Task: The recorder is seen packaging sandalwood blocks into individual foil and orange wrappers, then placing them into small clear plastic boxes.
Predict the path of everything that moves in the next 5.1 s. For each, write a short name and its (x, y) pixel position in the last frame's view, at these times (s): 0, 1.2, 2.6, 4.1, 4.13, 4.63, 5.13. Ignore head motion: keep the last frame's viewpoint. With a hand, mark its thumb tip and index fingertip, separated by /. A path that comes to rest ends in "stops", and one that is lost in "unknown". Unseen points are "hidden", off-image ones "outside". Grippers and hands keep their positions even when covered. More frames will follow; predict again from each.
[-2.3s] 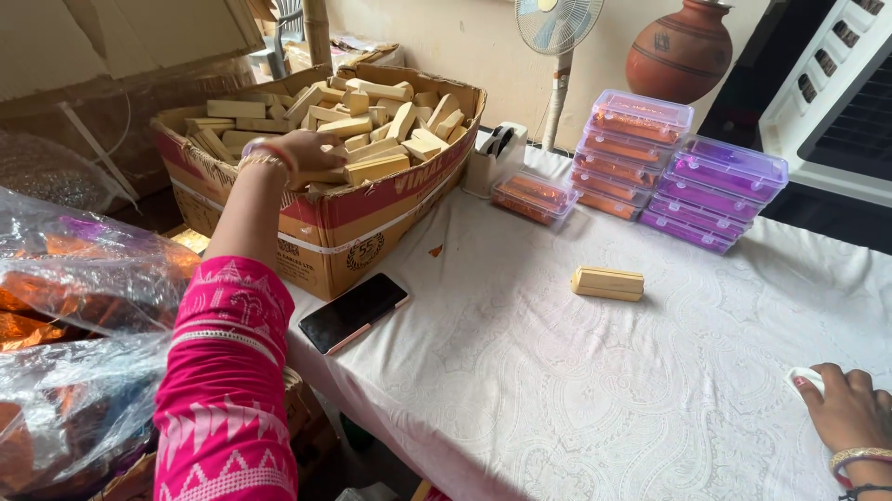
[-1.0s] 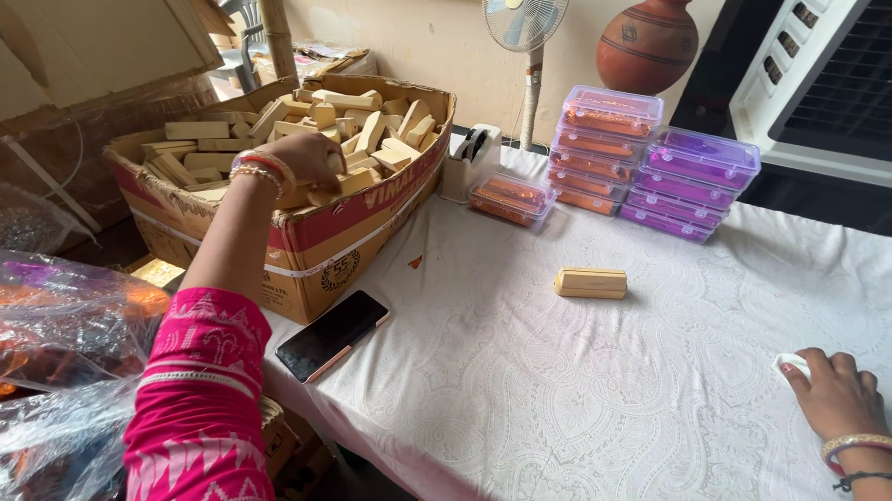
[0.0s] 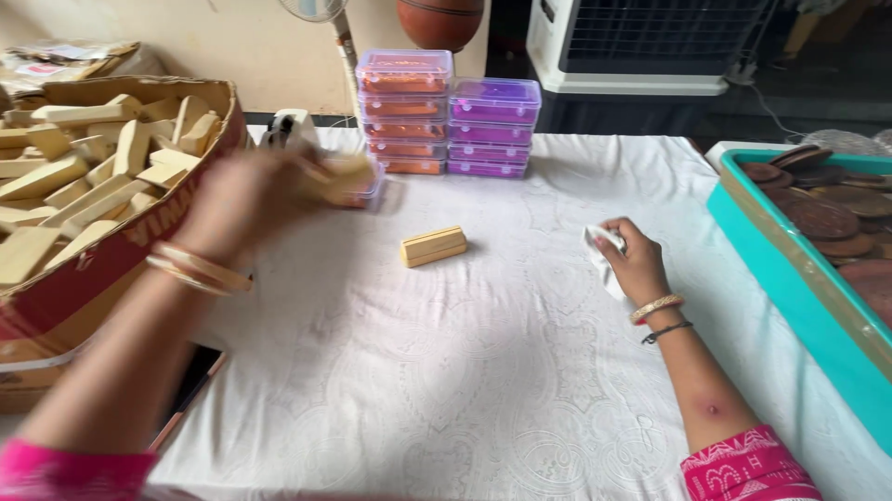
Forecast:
pale sandalwood block: (339, 171) (496, 292) (504, 281) (510, 286) (512, 285) (497, 278) (506, 278)
pale sandalwood block: (339, 185) (509, 291) (512, 307) (574, 305) (575, 303) (500, 286) (506, 287)
white cloth rag: (605, 255) (524, 257) (532, 296) (582, 291) (583, 289) (522, 273) (537, 274)
left hand: (336, 203)/(314, 163) (497, 246)/(500, 256) (490, 285)/(497, 269) (497, 300)/(502, 270) (497, 300)/(502, 269) (497, 302)/(497, 251) (497, 299)/(491, 273)
right hand: (595, 239)/(601, 232) (532, 256)/(521, 238) (521, 316)/(521, 292) (570, 320)/(572, 290) (571, 317)/(574, 288) (513, 299)/(507, 266) (521, 298)/(517, 265)

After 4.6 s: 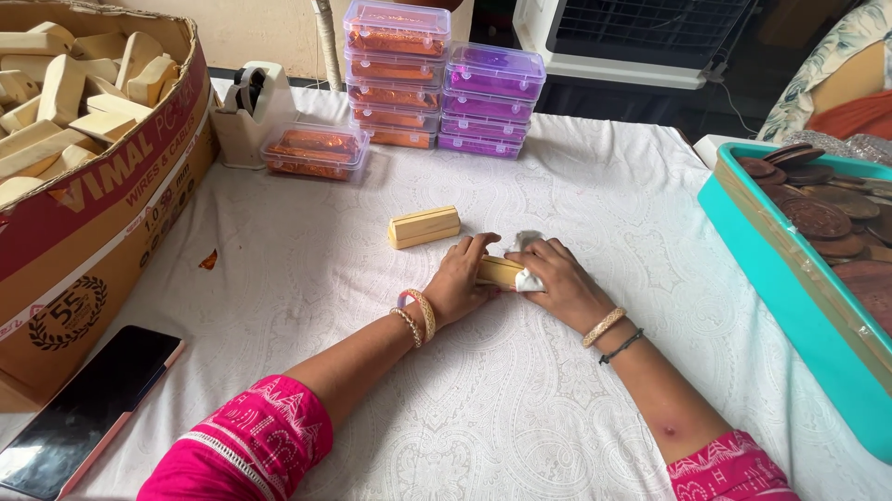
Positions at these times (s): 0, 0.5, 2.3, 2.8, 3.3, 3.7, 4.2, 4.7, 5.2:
pale sandalwood block: (498, 269) (506, 269) (491, 245) stops
pale sandalwood block: (500, 277) (506, 279) (489, 260) (489, 260) (489, 260) (489, 260) hidden hidden hidden
white cloth rag: (527, 264) (542, 267) hidden hidden hidden (590, 244) stops
orange and silver foil wrapper: hidden hidden outside outside outside (448, 357) (493, 301) (498, 291) (482, 295)
left hand: (497, 294)/(500, 239) (497, 291)/(492, 263) outside unknown

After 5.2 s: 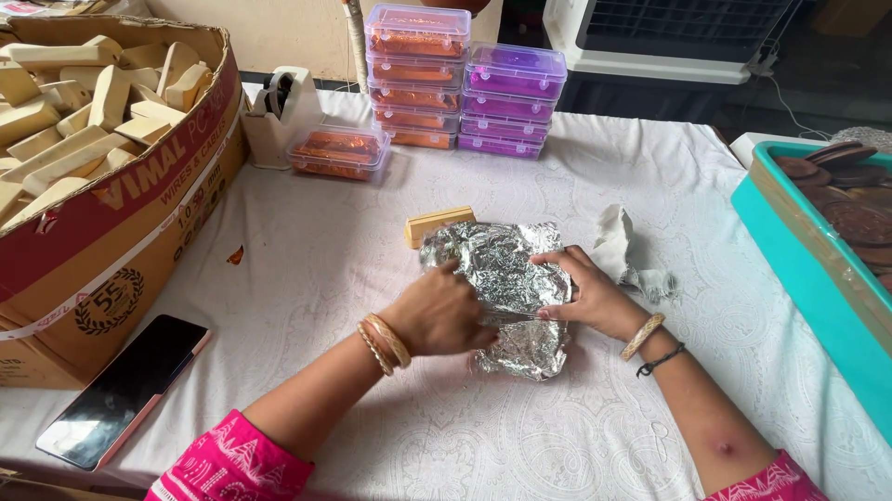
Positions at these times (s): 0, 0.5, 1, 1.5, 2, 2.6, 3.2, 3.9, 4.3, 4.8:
pale sandalwood block: (513, 245) (513, 245) (513, 245) (531, 238) (569, 233) (521, 218) (498, 260) (501, 269) (500, 270) (503, 278)
pale sandalwood block: hidden hidden hidden (533, 245) (569, 239) (521, 230) (499, 276) (499, 281) (498, 282) (501, 289)
orange and silver foil wrapper: (502, 295) (493, 307) (501, 308) (498, 309) (505, 299) (509, 312) (503, 314) (500, 315) stops
left hand: (504, 341)/(451, 341) (514, 379)/(531, 329) (522, 398)/(557, 371) (520, 398)/(553, 368) (517, 395)/(549, 355) (474, 286)/(466, 256) (474, 281)/(465, 242) (476, 296)/(476, 256) (460, 286)/(454, 250) (468, 247)/(489, 233)
right hand: (536, 321)/(530, 262) (538, 316)/(528, 266) (551, 264)/(526, 222) (540, 264)/(528, 238) (582, 253)/(572, 238) (536, 238)/(527, 210) (508, 292)/(498, 249) (509, 305)/(504, 260) (510, 305)/(510, 266) (515, 310)/(512, 269)

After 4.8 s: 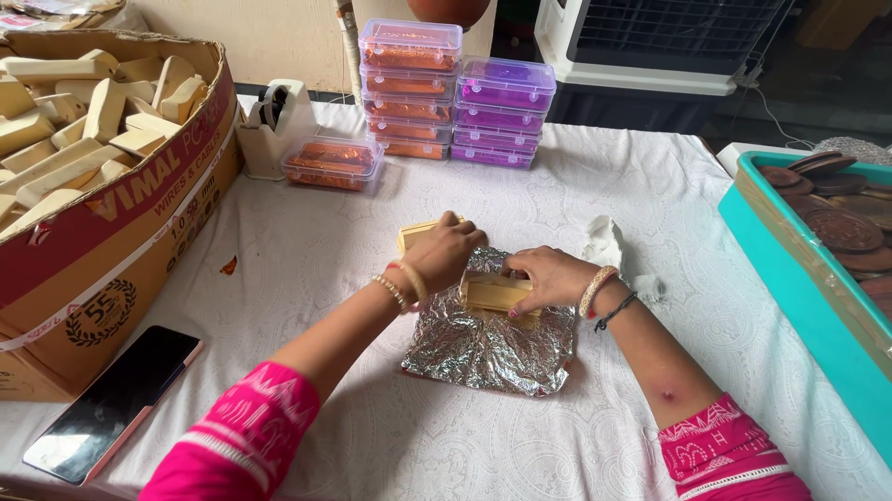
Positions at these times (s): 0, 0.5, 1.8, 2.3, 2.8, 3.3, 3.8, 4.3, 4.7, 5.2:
pale sandalwood block: (499, 288) (497, 288) (510, 299) (506, 307) hidden hidden hidden hidden hidden hidden
left hand: (464, 258)/(485, 244) (489, 254)/(487, 245) (486, 310)/(484, 295) (482, 315)/(483, 304) (474, 313)/(487, 307) (470, 315)/(485, 305) (483, 306)/(487, 280) (483, 322)/(489, 293) (477, 321)/(487, 303) (451, 320)/(491, 309)
right hand: (511, 319)/(508, 279) (512, 322)/(514, 278) (524, 322)/(526, 285) (529, 324)/(543, 304) (527, 286)/(527, 270) (510, 318)/(504, 283) (509, 320)/(506, 285) (508, 327)/(512, 287) (517, 331)/(517, 299) (524, 336)/(512, 311)

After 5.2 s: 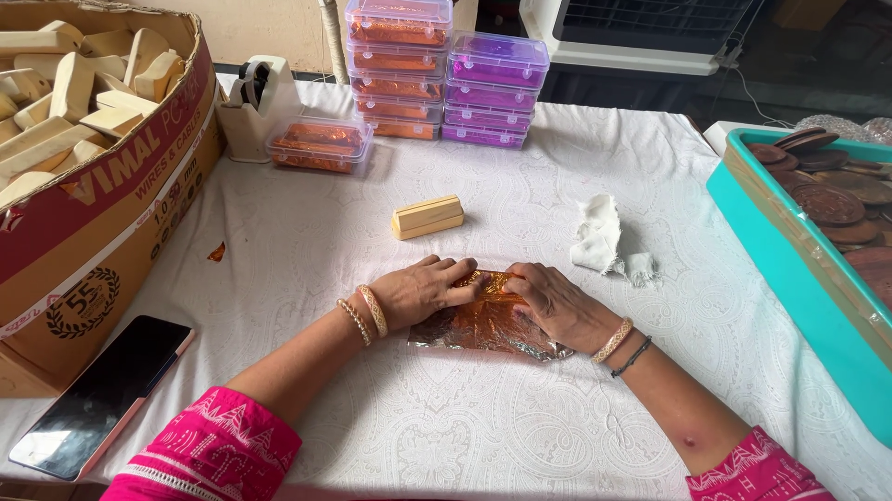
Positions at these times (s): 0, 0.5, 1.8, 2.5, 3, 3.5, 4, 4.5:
left hand: (443, 300)/(484, 288) (439, 312)/(481, 305) (447, 333)/(475, 310) (477, 336)/(483, 309) (477, 317)/(479, 300) (476, 328)/(477, 314) (476, 303)/(478, 295) (476, 299)/(478, 283)
right hand: (517, 314)/(505, 289) (525, 326)/(506, 299) (527, 333)/(507, 321) (516, 357)/(518, 327) (515, 325)/(509, 309) (520, 324)/(519, 315) (518, 310)/(509, 290) (522, 303)/(511, 289)

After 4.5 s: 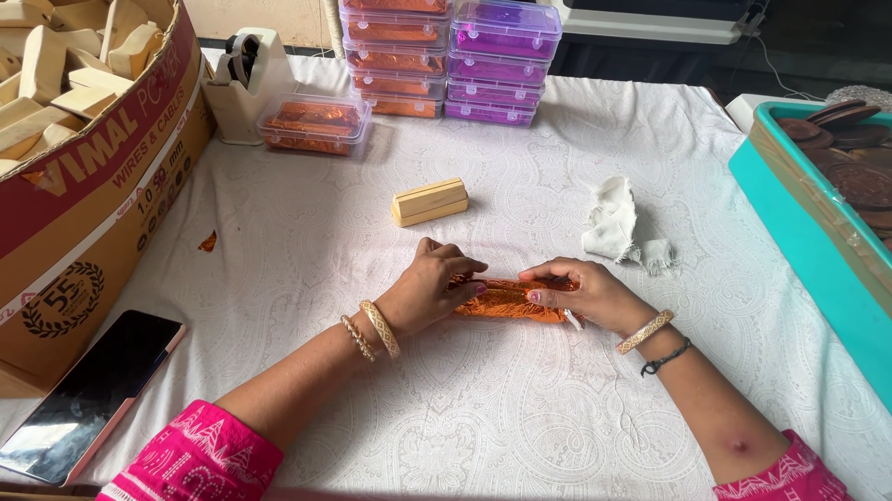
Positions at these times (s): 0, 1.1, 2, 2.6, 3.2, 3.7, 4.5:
orange and silver foil wrapper: (506, 301) (507, 294) (518, 272) (542, 231) (536, 235) stops
left hand: (482, 294)/(484, 276) (478, 319)/(503, 276) (474, 292)/(500, 273) (497, 244)/(526, 242) (506, 261)/(525, 237) (520, 258)/(529, 217) (522, 263)/(531, 207)
right hand: (531, 298)/(520, 282) (532, 319)/(520, 278) (547, 285)/(551, 260) (574, 244)/(579, 238) (574, 262)/(580, 253) (560, 249)/(555, 229) (555, 267)/(561, 218)

